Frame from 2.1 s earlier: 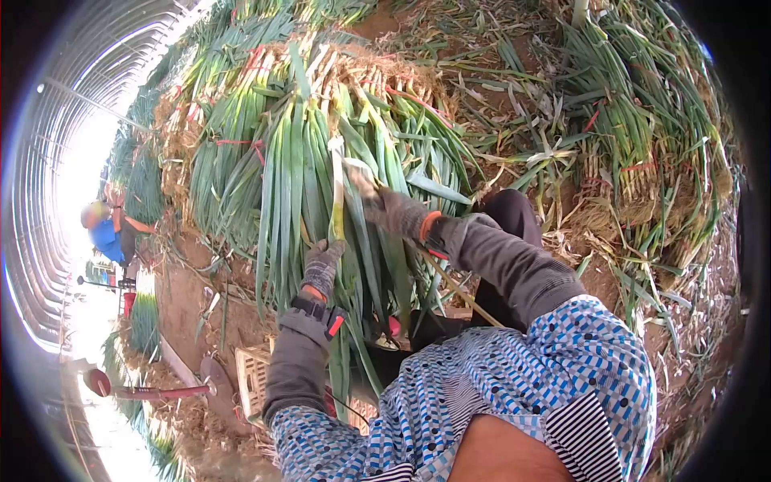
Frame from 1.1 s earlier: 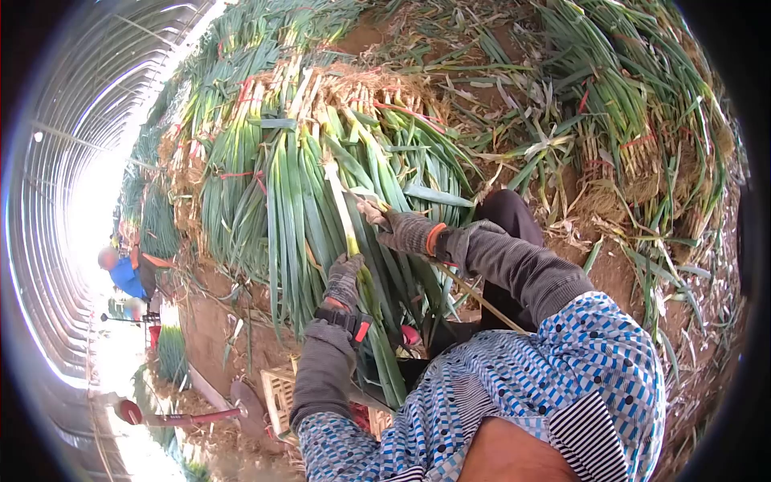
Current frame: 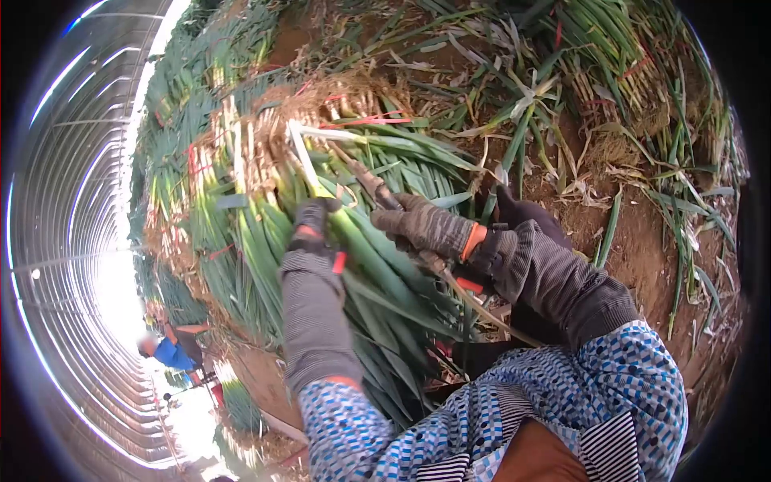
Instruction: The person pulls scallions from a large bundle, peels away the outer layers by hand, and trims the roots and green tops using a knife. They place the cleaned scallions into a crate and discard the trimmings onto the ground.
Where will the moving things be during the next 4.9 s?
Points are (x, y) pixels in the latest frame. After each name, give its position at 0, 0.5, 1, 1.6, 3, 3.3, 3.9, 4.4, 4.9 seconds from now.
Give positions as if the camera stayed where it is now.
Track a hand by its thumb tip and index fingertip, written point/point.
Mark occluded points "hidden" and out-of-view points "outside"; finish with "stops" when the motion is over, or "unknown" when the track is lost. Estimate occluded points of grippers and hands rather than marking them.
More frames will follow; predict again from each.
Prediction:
knife-like peeling tool with hose: (376, 189) (371, 325) (310, 292) (347, 315) (394, 224) (399, 230) (397, 249) (384, 288) (370, 324)
small bunch of scallions: (326, 205) (318, 331) (334, 352) (347, 366) (279, 361) (193, 266) (261, 245) (284, 352) (339, 363)
peeled scallion leaves and skins: hidden (334, 214) (319, 239) (343, 281) (292, 235) (236, 134) (306, 129) (326, 199) (342, 231)
left hand: (336, 199)/(334, 203) (322, 328)/(328, 323) (338, 354)/(345, 348) (354, 366)/(360, 360) (285, 346)/(277, 322) (197, 245)/(196, 243) (264, 243)/(257, 241) (288, 337)/(289, 330) (335, 354)/(336, 344)
right hand: (371, 220)/(383, 219) (379, 364)/(387, 343) (314, 330)/(310, 303) (366, 358)/(372, 331) (404, 281)/(405, 276) (399, 283)/(395, 271) (397, 290)/(392, 273) (395, 332)/(396, 318) (381, 366)/(386, 341)

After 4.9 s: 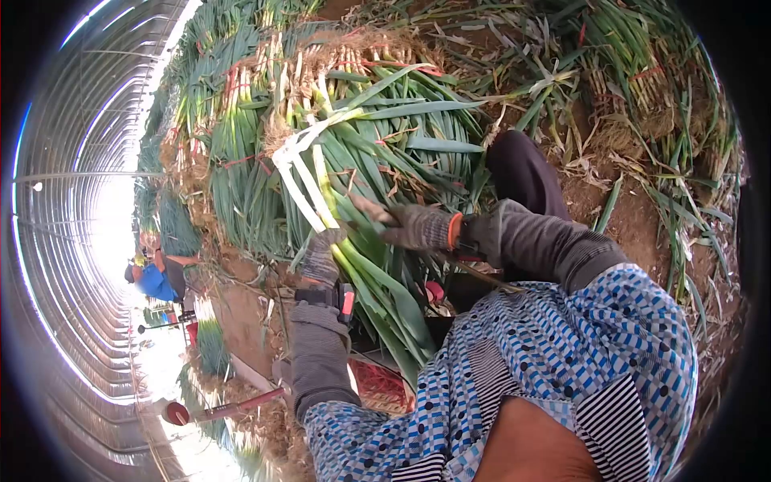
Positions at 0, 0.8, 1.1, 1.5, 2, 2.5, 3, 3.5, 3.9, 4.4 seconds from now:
knife-like peeling tool with hose: (376, 212) (345, 181) (343, 184) (413, 220) (442, 227) stops
small bunch of scallions: (337, 243) (342, 259) (344, 270) (320, 304) (296, 354) (315, 353) (318, 365) (319, 357) (338, 341) (345, 328)
peeled scallion leaves and skins: (373, 114) (362, 114) (385, 126) (372, 158) (438, 41) hidden hidden hidden hidden hidden
left hand: (337, 230)/(340, 224) (346, 252)/(345, 244) (344, 261)/(345, 253) (330, 300)/(328, 280) (316, 367)/(309, 341) (329, 367)/(325, 341) (330, 358)/(330, 337) (328, 364)/(328, 339) (348, 344)/(349, 332) (368, 342)/(351, 301)
right hand: (383, 238)/(391, 222) (350, 203)/(356, 185) (352, 204)/(363, 182) (415, 237)/(407, 207) (416, 7)/(418, 7) (344, 143)/(322, 134) (418, 20)/(415, 15) (386, 96)/(379, 80) (350, 111)/(343, 80) (339, 187)/(338, 187)

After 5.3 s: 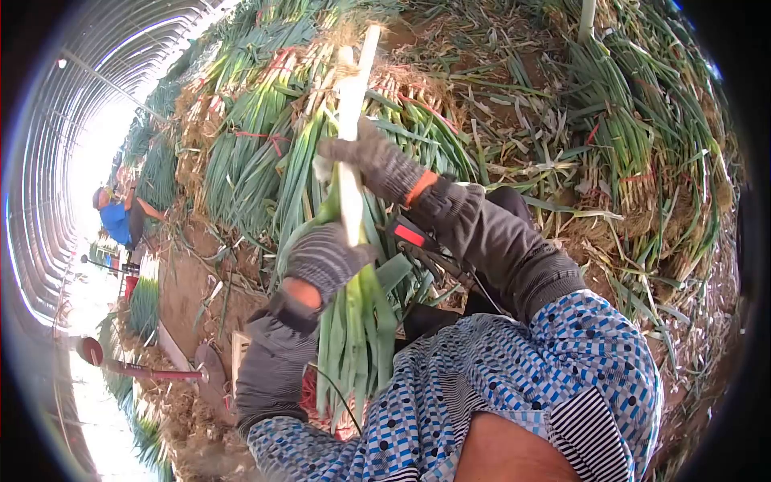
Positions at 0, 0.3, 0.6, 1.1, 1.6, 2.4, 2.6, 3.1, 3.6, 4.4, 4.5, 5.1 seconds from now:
knife-like peeling tool with hose: (424, 254) (424, 254) (424, 254) (424, 254) (424, 254) (424, 254) (424, 254) (424, 254) (425, 246) (413, 225) (420, 221) (404, 162)
small bunch of scallions: (353, 247) (378, 245) (378, 239) (429, 199) (434, 178) (61, 366) (91, 423) (274, 384) (266, 391) stops
left hand: (372, 251)/(351, 242) (325, 226)/(319, 193) (358, 201)/(357, 157) (307, 181)/(298, 177) (431, 159)/(434, 138) unknown
right hand: (330, 142)/(330, 137) (372, 118)/(366, 126) (383, 105)/(371, 110) (444, 68)/(425, 76) (431, 48)/(415, 54) (398, 142)/(394, 142) (392, 161)/(391, 167) (460, 232)/(459, 223) (435, 253)/(430, 253) (418, 264)/(413, 248) (423, 253)/(421, 240) (404, 180)/(412, 180)

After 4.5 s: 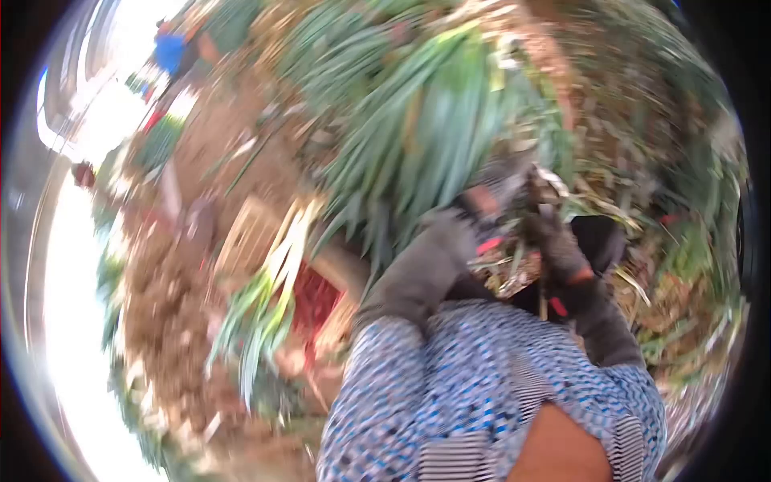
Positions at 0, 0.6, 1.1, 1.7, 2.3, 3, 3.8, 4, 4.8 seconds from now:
knife-like peeling tool with hose: (540, 193) (538, 126) (552, 119) (497, 149) (510, 127) (562, 120) (554, 126) (507, 163) (505, 118)
small bunch of scallions: hidden hidden (455, 35) (451, 129) (451, 171) (485, 54) (458, 69) (458, 122) (439, 166)
left hand: (532, 154)/(535, 153) (460, 60)/(454, 49) (459, 49)/(441, 34) (464, 141)/(453, 135) (455, 189)/(454, 186) (503, 61)/(493, 59) (473, 83)/(466, 82) (469, 131)/(465, 132) (446, 173)/(443, 169)
right hand: (529, 225)/(527, 210) (534, 143)/(533, 147) (547, 137)/(545, 135) (497, 171)/(503, 167) (496, 148)/(501, 145) (549, 130)/(546, 139) (548, 142)/(537, 153) (508, 187)/(507, 188) (496, 133)/(499, 135)

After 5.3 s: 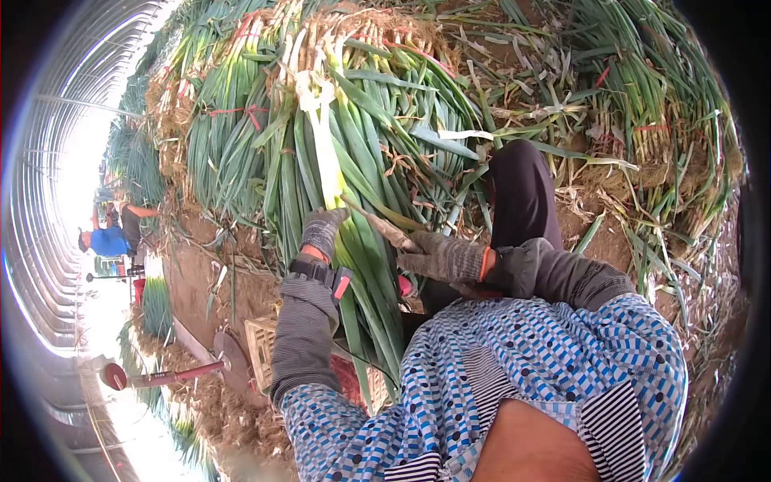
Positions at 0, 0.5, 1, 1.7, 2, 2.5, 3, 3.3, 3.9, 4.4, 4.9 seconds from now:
knife-like peeling tool with hose: (390, 233) (367, 165) (379, 117) (391, 112) (393, 120) (391, 110) (368, 204) (332, 165) (328, 136) (365, 166) (386, 163)
small bunch of scallions: (335, 205) (335, 211) (311, 189) (342, 102) (337, 103) (298, 80) (304, 188) (303, 194) (314, 191) (309, 193) (345, 160)
peeled scallion leaves and skins: hidden hidden (360, 158) (401, 90) (415, 91) (418, 58) (379, 91) (376, 88) (384, 85) (398, 97) (403, 92)
left hand: (349, 211)/(341, 214) (341, 217)/(342, 213) (326, 182)/(325, 190) (349, 102)/(332, 100) (346, 104)/(328, 98) (315, 79)/(315, 81) (305, 181)/(311, 176) (308, 186)/(314, 186) (324, 188)/(327, 188) (322, 177)/(319, 180) (354, 157)/(345, 161)
right hand: (400, 257)/(397, 237) (374, 192)/(388, 184) (381, 134)/(388, 138) (403, 111)/(408, 113) (402, 120)/(409, 127) (403, 108)/(408, 124) (382, 222)/(385, 214) (334, 186)/(346, 178) (329, 142)/(328, 127) (369, 184)/(378, 176) (396, 175)/(403, 174)

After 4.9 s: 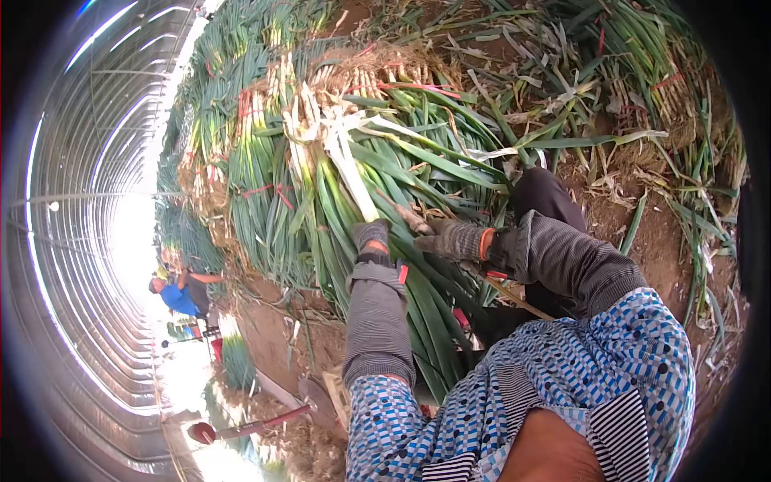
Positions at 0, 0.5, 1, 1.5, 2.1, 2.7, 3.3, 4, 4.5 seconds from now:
knife-like peeling tool with hose: (412, 221) (417, 241) (451, 274) (451, 274) (451, 274) (451, 274) (451, 274) (457, 270) (463, 281)
small bunch of scallions: (375, 225) (264, 277) (252, 376) (299, 395) (318, 373) (279, 458) (371, 422) hidden hidden
peeled scallion leaves and skins: (410, 141) (385, 148) (362, 199) (428, 50) hidden hidden hidden hidden hidden
left hand: (382, 221)/(376, 225) (275, 272)/(277, 270) (266, 372)/(253, 356) (311, 396)/(297, 377) (330, 379)/(312, 361) (286, 456)/(278, 449) (385, 417)/(362, 419) (445, 284)/(431, 257) (484, 220)/(481, 203)
right hand: (416, 246)/(427, 237) (426, 269)/(441, 261) (314, 202)/(299, 143) outside (318, 239)/(312, 210) (467, 158)/(458, 159) (475, 301)/(477, 296) (495, 311)/(491, 283) (477, 327)/(476, 275)

